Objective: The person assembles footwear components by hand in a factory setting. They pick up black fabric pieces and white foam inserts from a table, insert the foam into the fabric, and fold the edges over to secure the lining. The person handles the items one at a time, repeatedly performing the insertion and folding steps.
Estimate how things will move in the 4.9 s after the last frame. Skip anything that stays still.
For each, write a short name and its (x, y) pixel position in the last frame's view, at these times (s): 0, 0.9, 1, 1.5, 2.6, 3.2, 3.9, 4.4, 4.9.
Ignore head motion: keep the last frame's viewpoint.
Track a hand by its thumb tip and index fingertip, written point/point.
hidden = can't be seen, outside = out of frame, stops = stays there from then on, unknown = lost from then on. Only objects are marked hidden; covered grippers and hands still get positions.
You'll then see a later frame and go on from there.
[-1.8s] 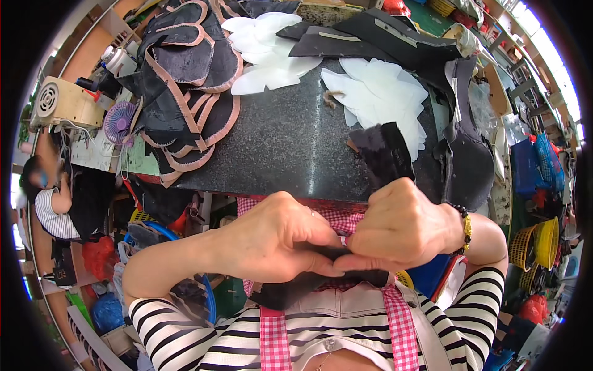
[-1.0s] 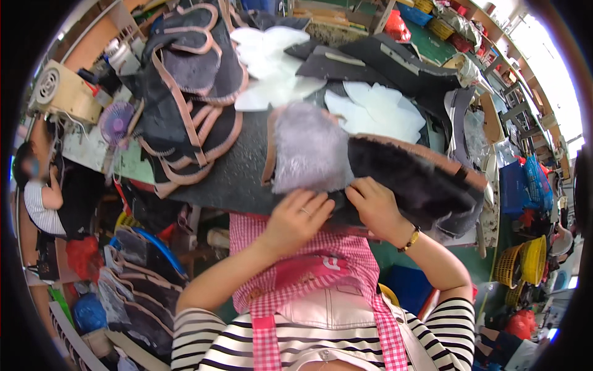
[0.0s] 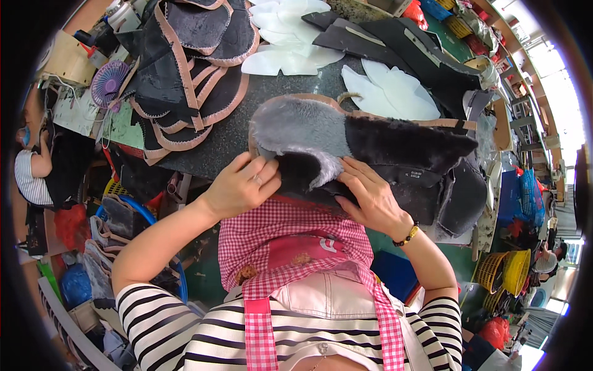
black and grey fur-lined boot upper with tan trim: (357, 150) (350, 153) (351, 154) (348, 153) (353, 162) (349, 166) (353, 175) (349, 176) (341, 194)
left hand: (267, 184)/(274, 176) (302, 166)/(294, 156) (289, 160)/(281, 154) (281, 163)/(260, 152) (272, 199)/(273, 173) (278, 182)/(261, 134) (274, 148)/(277, 124) (293, 154)/(292, 133) (267, 195)/(271, 180)
right hand: (350, 195)/(345, 178) (343, 207)/(332, 198) (345, 209)/(337, 202) (342, 209)/(329, 200) (338, 145)/(349, 122) (313, 153)/(302, 138) (308, 129)/(321, 109) (333, 158)/(334, 123) (322, 185)/(331, 169)

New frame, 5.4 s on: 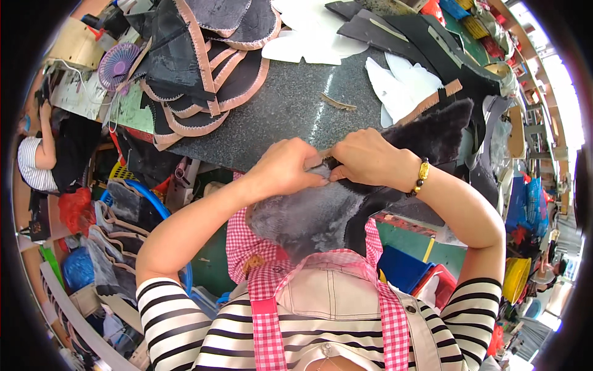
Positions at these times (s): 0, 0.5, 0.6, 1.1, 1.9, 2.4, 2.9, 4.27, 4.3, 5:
black and grey fur-lined boot upper with tan trim: (350, 193) (347, 190) (345, 188) (354, 198) (352, 193) (341, 203) (340, 194) (364, 185) (368, 175) (364, 139)
left hand: (319, 181)/(304, 169) (307, 190)/(299, 189) (312, 185)/(300, 184) (316, 199)/(322, 183) (343, 181)/(334, 175) (348, 189)/(328, 181) (364, 175)/(351, 166) (363, 164)/(360, 152) (368, 155)/(367, 142) (316, 112)/(307, 116)
right hand: (338, 182)/(342, 164) (351, 174)/(365, 145) (349, 173)/(364, 144) (358, 183)/(357, 154) (374, 182)/(375, 159) (366, 178)/(380, 163) (388, 186)/(387, 170) (412, 200)/(432, 166) (425, 193)/(443, 157) (362, 216)/(380, 171)

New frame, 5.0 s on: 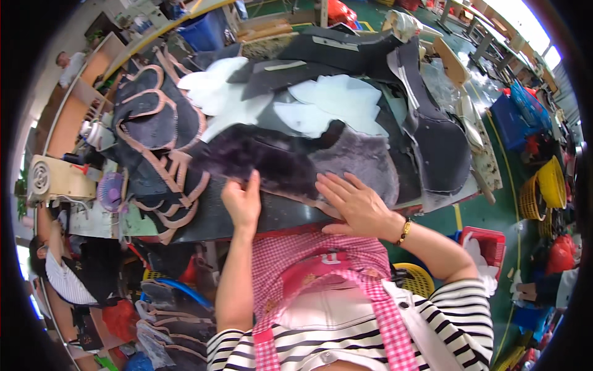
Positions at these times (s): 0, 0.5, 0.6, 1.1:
black and grey fur-lined boot upper with tan trim: (301, 167) (293, 170) (290, 171) (281, 183)
right hand: (331, 228)/(324, 185) (325, 181)/(314, 146) (283, 169)/(257, 132) (250, 165)/(217, 144)

